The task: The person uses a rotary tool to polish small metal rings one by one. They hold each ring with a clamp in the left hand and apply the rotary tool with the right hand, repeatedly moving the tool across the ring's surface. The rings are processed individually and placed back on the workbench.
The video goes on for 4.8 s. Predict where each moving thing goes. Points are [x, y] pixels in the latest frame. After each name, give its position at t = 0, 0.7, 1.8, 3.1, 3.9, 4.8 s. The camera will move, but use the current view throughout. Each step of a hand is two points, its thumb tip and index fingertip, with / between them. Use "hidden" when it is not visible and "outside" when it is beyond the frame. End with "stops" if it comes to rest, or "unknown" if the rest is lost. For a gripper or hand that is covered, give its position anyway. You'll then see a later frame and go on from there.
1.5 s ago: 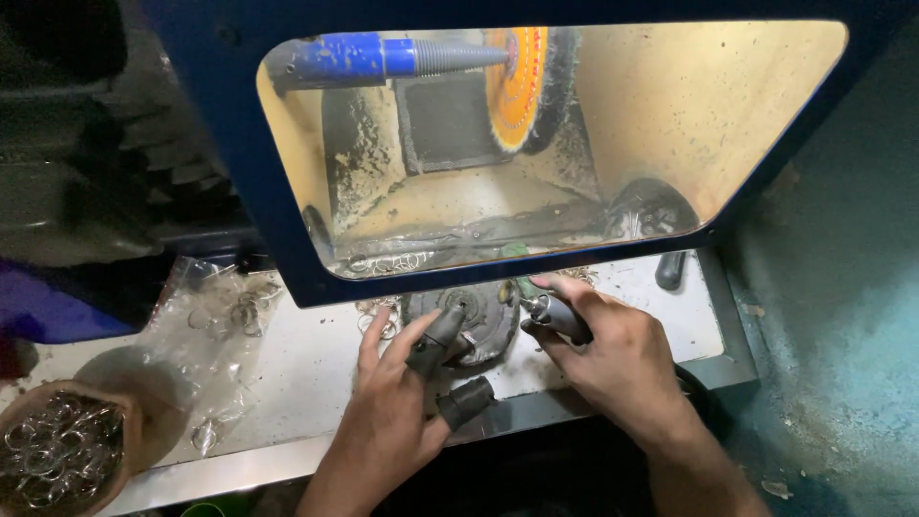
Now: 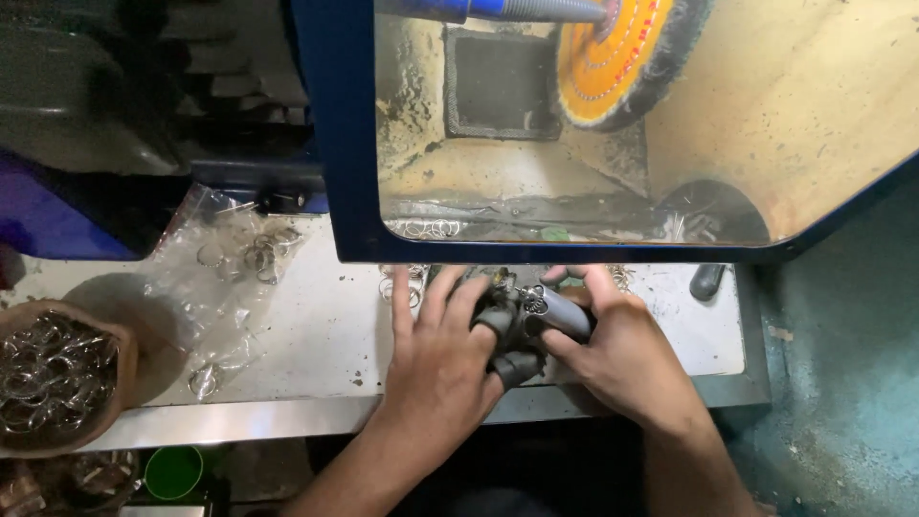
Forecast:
gray handheld rotary tool: [557, 313] [623, 322] [605, 314] [584, 348] [600, 347] [654, 332]
left hand: [504, 377]/[491, 339] [505, 364]/[502, 346] [505, 360]/[505, 351] [491, 353]/[501, 352] [498, 360]/[502, 354] [435, 307]/[394, 296]
right hand: [553, 338]/[549, 283] [603, 327]/[629, 300] [595, 327]/[613, 299] [562, 369]/[577, 325] [580, 359]/[602, 323] [634, 327]/[662, 308]

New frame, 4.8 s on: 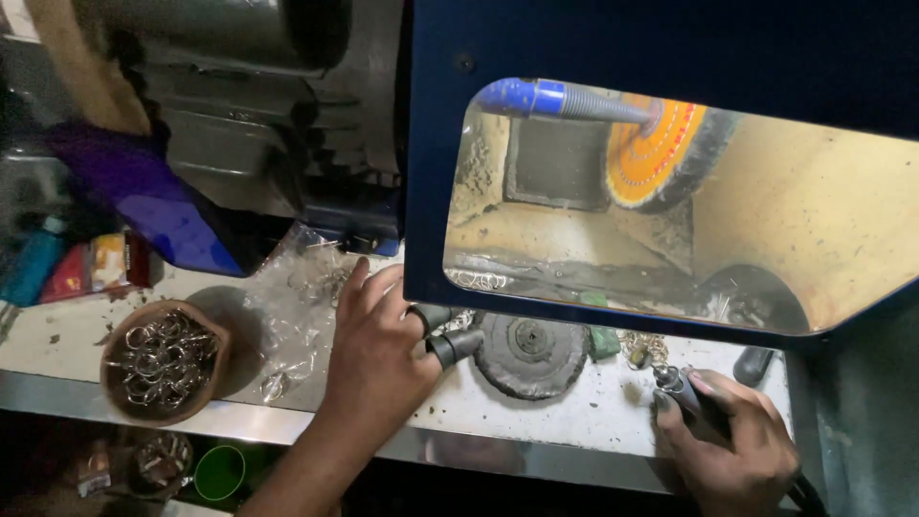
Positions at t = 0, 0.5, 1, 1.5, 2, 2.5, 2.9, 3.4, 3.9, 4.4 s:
gray handheld rotary tool: [689, 402] [695, 399] [758, 431] [757, 422] [760, 422] [712, 373] [718, 375] [723, 379] [663, 382] [613, 372]
left hand: [477, 346]/[442, 332] [441, 390]/[420, 344] [430, 430]/[448, 379] [427, 432]/[442, 358] [431, 439]/[433, 388] [442, 428]/[447, 352] [420, 393]/[429, 344] [452, 425]/[449, 371] [459, 423]/[459, 370] [448, 422]/[446, 374]
right hand: [669, 395]/[698, 380] [677, 401]/[706, 379] [733, 420]/[777, 415] [727, 412]/[770, 408] [724, 411]/[777, 402] [679, 379]/[699, 340] [699, 384]/[711, 342] [699, 385]/[719, 343] [640, 387]/[650, 339] [579, 378]/[595, 323]

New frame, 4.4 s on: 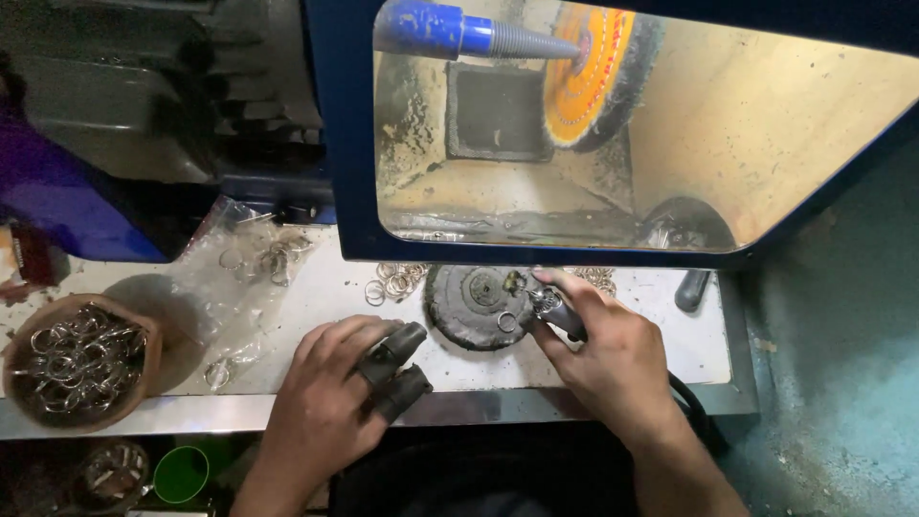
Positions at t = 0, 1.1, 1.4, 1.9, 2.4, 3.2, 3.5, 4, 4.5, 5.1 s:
gray handheld rotary tool: [561, 316] [569, 301] [573, 295] [613, 325] [612, 323] [571, 345] [568, 345] [571, 346] [568, 345] [631, 330]
small silver ring: [507, 322] [516, 336] [519, 335] [515, 339] [518, 338] [522, 337] [522, 338] [526, 341] [522, 339] [517, 340]
left hand: [407, 387]/[399, 339] [432, 401]/[416, 353] [491, 372]/[495, 332] [488, 358]/[495, 343] [489, 357]/[500, 344] [477, 359]/[496, 346] [474, 364]/[490, 348] [494, 360]/[503, 336] [498, 357]/[506, 333] [525, 357]/[504, 332]
right hand: [531, 327]/[541, 271] [523, 334]/[565, 286] [528, 333]/[580, 294] [586, 327]/[625, 310] [595, 333]/[616, 309] [548, 364]/[568, 330] [549, 365]/[567, 330] [548, 364]/[568, 328] [549, 362]/[568, 329] [603, 337]/[638, 323]

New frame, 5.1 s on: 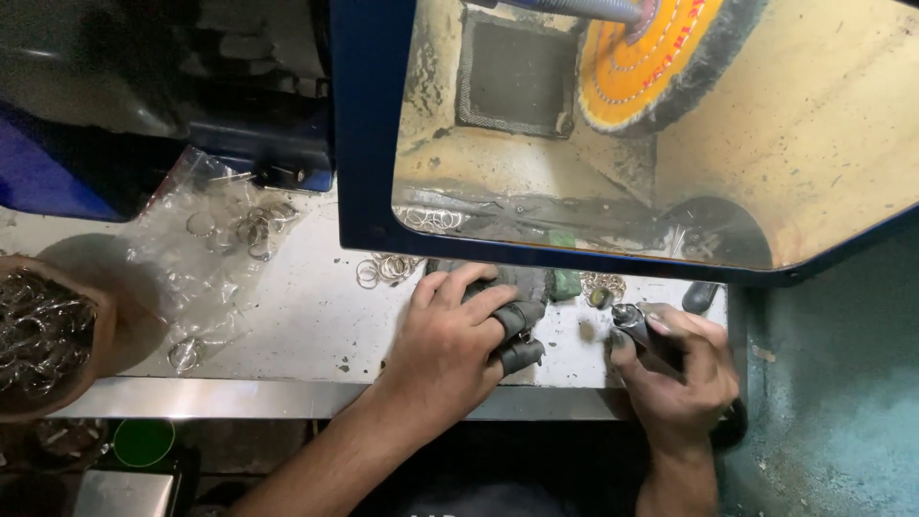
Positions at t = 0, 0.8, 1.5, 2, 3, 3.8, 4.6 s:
gray handheld rotary tool: [648, 332] [646, 335] [645, 332] [685, 336] [707, 331] [712, 329] [681, 313]
left hand: [534, 352]/[514, 324] [407, 298]/[352, 262] [382, 322]/[387, 296] [426, 403]/[454, 353] [428, 418]/[431, 374] [420, 426]/[417, 373] [399, 421]/[397, 375]
right hand: [618, 337]/[655, 325] [627, 330]/[656, 320] [626, 332]/[653, 320] [655, 336]/[696, 328] [684, 328]/[719, 320] [697, 325]/[727, 315] [654, 316]/[694, 296]

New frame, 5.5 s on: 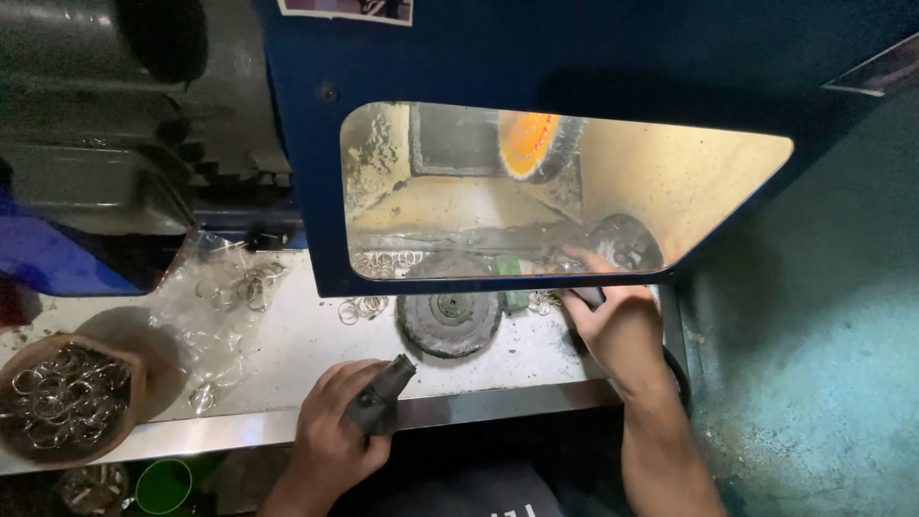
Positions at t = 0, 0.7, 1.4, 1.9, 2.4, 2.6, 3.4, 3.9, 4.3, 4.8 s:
gray handheld rotary tool: [587, 293] [553, 331] [490, 338] [509, 328] [512, 340] [534, 326] [550, 343] [535, 351] [520, 348] [519, 348]
left hand: [378, 411]/[383, 373] [389, 398]/[386, 369] [388, 395]/[388, 363] [402, 385]/[403, 368] [451, 365]/[449, 355] [454, 363]/[453, 351] [451, 359]/[458, 345] [457, 354]/[460, 345] [439, 363]/[457, 353] [437, 362]/[457, 353]
right hand: [567, 292]/[567, 250] [535, 341]/[543, 294] [481, 353]/[471, 300] [487, 345]/[483, 301] [491, 355]/[504, 312] [497, 342]/[524, 298] [537, 345]/[556, 324] [523, 359]/[537, 338] [503, 367]/[518, 335] [505, 365]/[518, 335]

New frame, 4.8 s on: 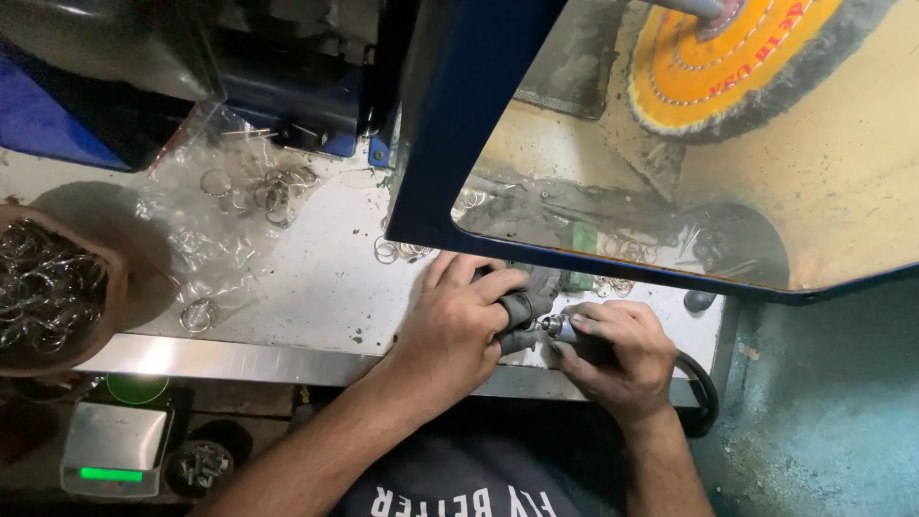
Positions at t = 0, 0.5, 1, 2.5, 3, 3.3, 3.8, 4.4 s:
gray handheld rotary tool: [577, 333] [579, 335] [651, 331] [620, 349] [701, 322] [688, 279] [688, 278] [571, 321]
left hand: [482, 330]/[508, 327] [504, 319]/[509, 323] [501, 325]/[499, 325] [537, 357]/[520, 309] [433, 287]/[380, 252] [420, 293]/[409, 241] [410, 296]/[417, 235] [403, 309]/[420, 262]
right hand: [554, 348]/[581, 319] [557, 340]/[577, 322] [618, 339]/[659, 325] [591, 356]/[625, 335] [669, 321]/[709, 299] [667, 278]/[692, 242] [662, 278]/[690, 245] [549, 327]/[564, 321]

